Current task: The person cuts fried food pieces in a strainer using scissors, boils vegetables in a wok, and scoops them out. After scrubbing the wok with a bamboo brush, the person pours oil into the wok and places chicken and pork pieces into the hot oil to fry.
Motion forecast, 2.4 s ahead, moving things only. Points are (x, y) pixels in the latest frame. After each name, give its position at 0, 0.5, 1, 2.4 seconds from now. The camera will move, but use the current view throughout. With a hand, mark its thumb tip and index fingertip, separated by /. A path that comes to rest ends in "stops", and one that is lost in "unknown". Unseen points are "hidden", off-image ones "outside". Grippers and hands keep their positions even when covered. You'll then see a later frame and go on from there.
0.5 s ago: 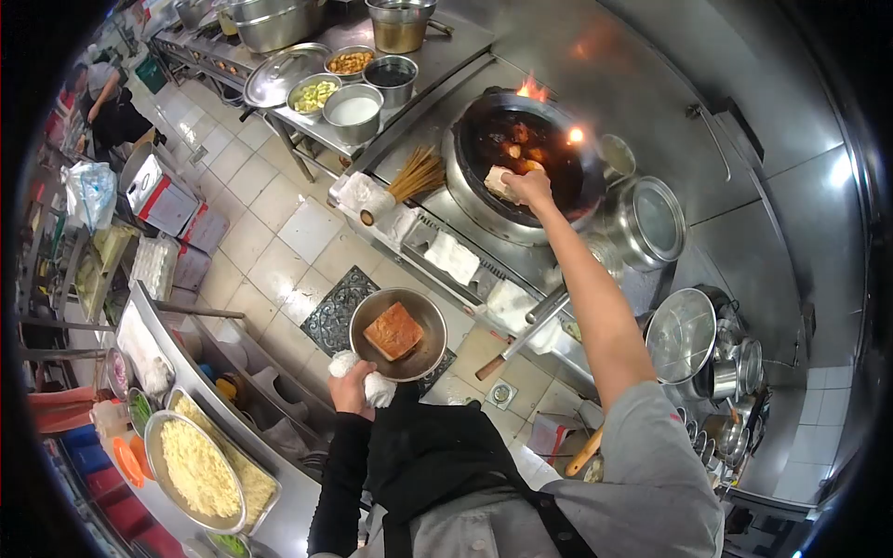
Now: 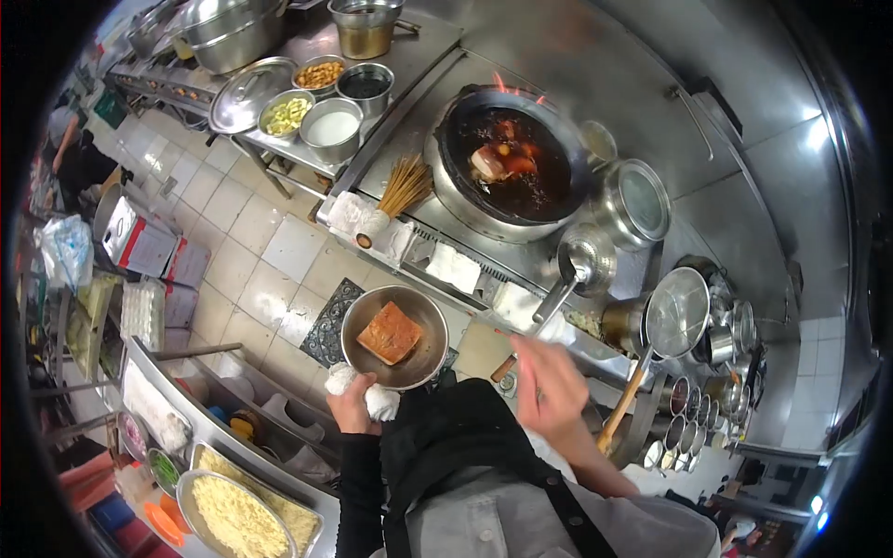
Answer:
steel bowl: (395, 338) (473, 316) (523, 287) (568, 353)
pork belly piece: (389, 333) (468, 311) (526, 297) hidden
white cloth: (363, 392) (424, 362) (479, 318) (502, 378)
left hand: (367, 376)/(366, 371) (441, 351)/(434, 349) (491, 312)/(487, 316) (522, 367)/(517, 364)
right hand: (523, 347)/(522, 331) (489, 357)/(523, 306) (539, 321)/(542, 272) (751, 474)/(765, 466)

